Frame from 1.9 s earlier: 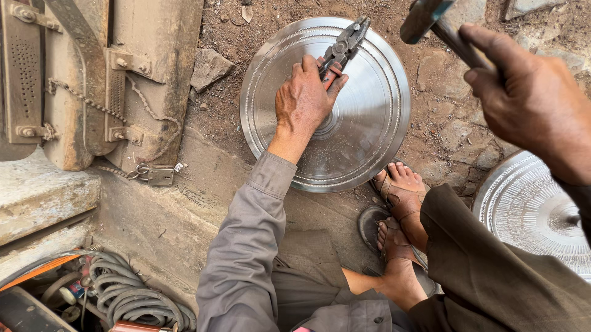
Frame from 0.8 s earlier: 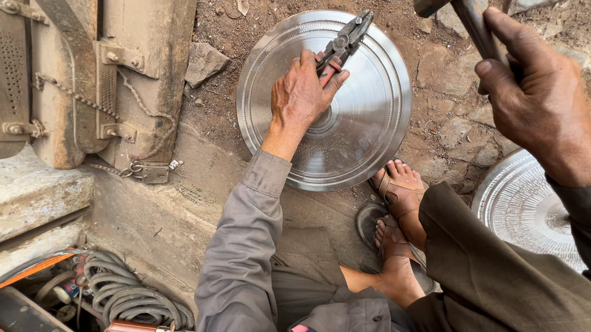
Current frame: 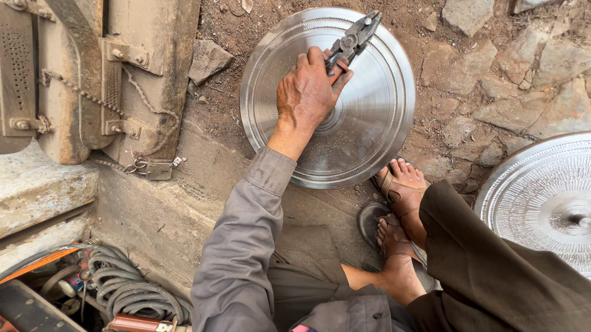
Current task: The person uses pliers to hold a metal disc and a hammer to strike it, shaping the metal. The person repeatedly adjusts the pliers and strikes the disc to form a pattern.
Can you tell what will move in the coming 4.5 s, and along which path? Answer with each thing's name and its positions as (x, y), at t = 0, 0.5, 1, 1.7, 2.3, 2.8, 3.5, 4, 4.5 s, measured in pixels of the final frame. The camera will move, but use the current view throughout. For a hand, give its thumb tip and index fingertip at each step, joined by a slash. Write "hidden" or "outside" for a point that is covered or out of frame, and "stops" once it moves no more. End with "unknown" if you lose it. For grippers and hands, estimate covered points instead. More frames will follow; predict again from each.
hammer with wooden handle: (482, 18) (484, 14) (501, 21) (486, 22) (465, 15) (420, 2) (493, 24) (485, 21) (476, 16)
left hand: (353, 72)/(319, 62) (352, 72)/(318, 63) (357, 77)/(321, 66) (357, 75)/(321, 66) (358, 76)/(321, 68) (356, 66)/(322, 59) (362, 79)/(327, 72) stops
right hand: (383, 183)/(377, 163) (485, 48)/outside (505, 64)/(518, 12) (495, 69)/(507, 18) (387, 167)/(390, 151) (452, 52)/(448, 11) (500, 78)/(513, 30) (378, 175)/(384, 163) (475, 55)/(473, 8)

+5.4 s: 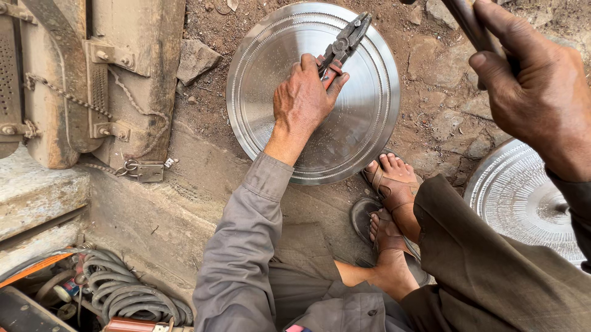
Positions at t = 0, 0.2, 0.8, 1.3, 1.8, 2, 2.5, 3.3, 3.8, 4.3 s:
hammer with wooden handle: (467, 18) (472, 19) (497, 24) (474, 27) (463, 29) (457, 37) (462, 33) (472, 25) (465, 22) (424, 23)
right hand: (375, 152)/(384, 138) (375, 176)/(377, 163) (482, 64)/(493, 10) (474, 72)/(488, 26) (461, 80)/(472, 35) (463, 83)/(474, 37) (392, 138)/(388, 119) (474, 75)/(490, 23) (409, 133)/(414, 112) (445, 69)/(442, 31)

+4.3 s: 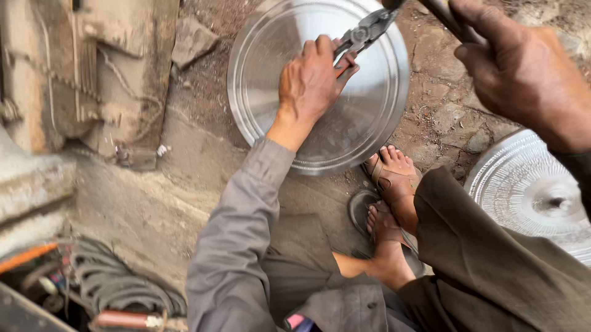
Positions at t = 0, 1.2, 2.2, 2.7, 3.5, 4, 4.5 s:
pliers with red handles: (360, 36) (360, 39) (363, 39) (362, 43) (362, 43) (364, 43) (367, 51)
hammer with wooden handle: (441, 11) (472, 23) (496, 26) (512, 23) (556, 31) (502, 39) hidden
left hand: (359, 61)/(326, 52) (358, 73)/(327, 49) (360, 73)/(330, 51) (359, 75)/(328, 57) stops
right hand: (459, 60)/(458, 20) (377, 154)/(381, 134) (495, 85)/(513, 36) (372, 153)/(381, 140) (525, 75)/(549, 26) (490, 87)/(499, 55) (367, 154)/(380, 143)

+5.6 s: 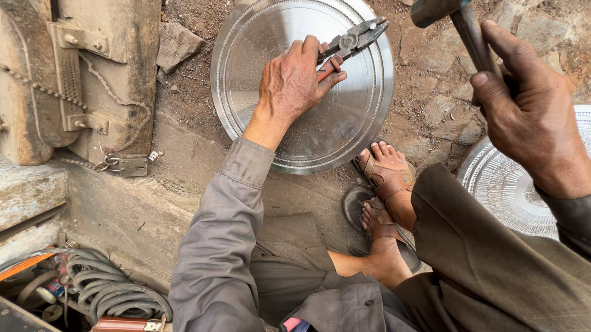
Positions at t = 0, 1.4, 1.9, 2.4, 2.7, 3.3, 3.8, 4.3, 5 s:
hammer with wooden handle: (470, 35) (460, 42) (466, 36) (474, 28) (471, 47) (471, 43) (441, 38) (470, 48) (497, 31)
right hand: (441, 95)/(443, 58) (466, 95)/(475, 51) (369, 151)/(376, 132) (475, 85)/(484, 36) (475, 97)/(489, 51) (361, 152)/(372, 141) (458, 92)/(458, 53) (476, 103)/(492, 56) (387, 144)/(392, 126)

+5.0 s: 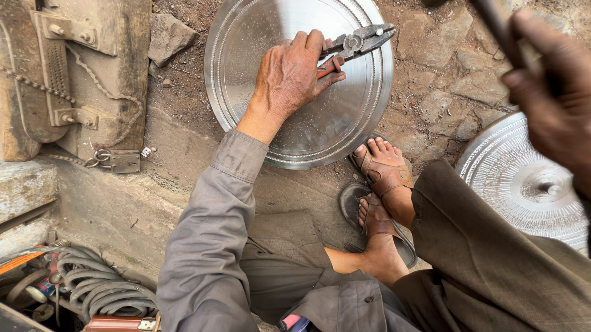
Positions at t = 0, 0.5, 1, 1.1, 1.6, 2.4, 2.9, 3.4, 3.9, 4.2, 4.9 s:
pliers with red handles: (352, 44) (349, 35) (352, 48) (351, 48) (352, 48) (354, 52) (353, 45) (358, 51) (354, 51) (354, 51) (355, 56)
hammer with wooden handle: (495, 26) (459, 31) (478, 55) (476, 52) (472, 53) (470, 52) (469, 51) (474, 54) (478, 49) (475, 46) (479, 37)
left hand: (344, 77)/(319, 46) (344, 69)/(315, 45) (346, 86)/(318, 54) (345, 86)/(318, 53) (347, 86)/(319, 53) (348, 80)/(319, 54) (350, 78)/(322, 52) (351, 87)/(325, 54) stops
right hand: (384, 140)/(389, 122) (471, 87)/(476, 40) (476, 108)/(493, 63) (477, 109)/(494, 64) (475, 104)/(491, 65) (350, 150)/(356, 137) (477, 110)/(488, 67) (483, 111)/(497, 67) (485, 106)/(502, 60) (482, 102)/(501, 56) (483, 96)/(491, 47)

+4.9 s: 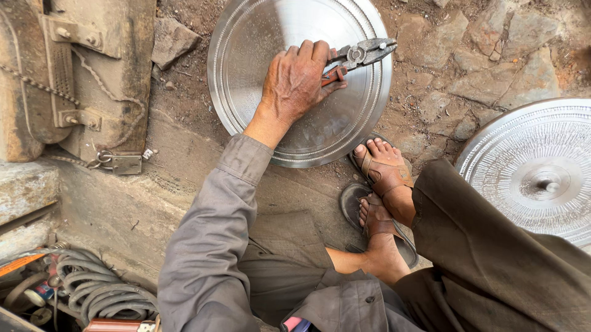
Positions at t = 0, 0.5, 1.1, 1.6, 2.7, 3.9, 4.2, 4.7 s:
pliers with red handles: (356, 55) (360, 54) (272, 71) (370, 206) (394, 194) (349, 188) (340, 186) (347, 174)
hammer with wooden handle: (476, 35) (478, 28) (434, 100) (456, 162) (456, 162) (456, 162) hidden hidden
left hand: (348, 85)/(323, 55) (350, 80)/(326, 55) (284, 104)/(270, 99) (368, 237)/(355, 216) (389, 215)/(374, 217) (354, 204)/(346, 195) (353, 199)/(329, 183) (356, 194)/(330, 181)
right hand: (481, 92)/(488, 45) (482, 82)/(498, 31) (428, 132)/(441, 110) (401, 213)/(388, 174) (425, 239)/(417, 223) (400, 156)/(404, 138) (441, 150)/(435, 126) outside

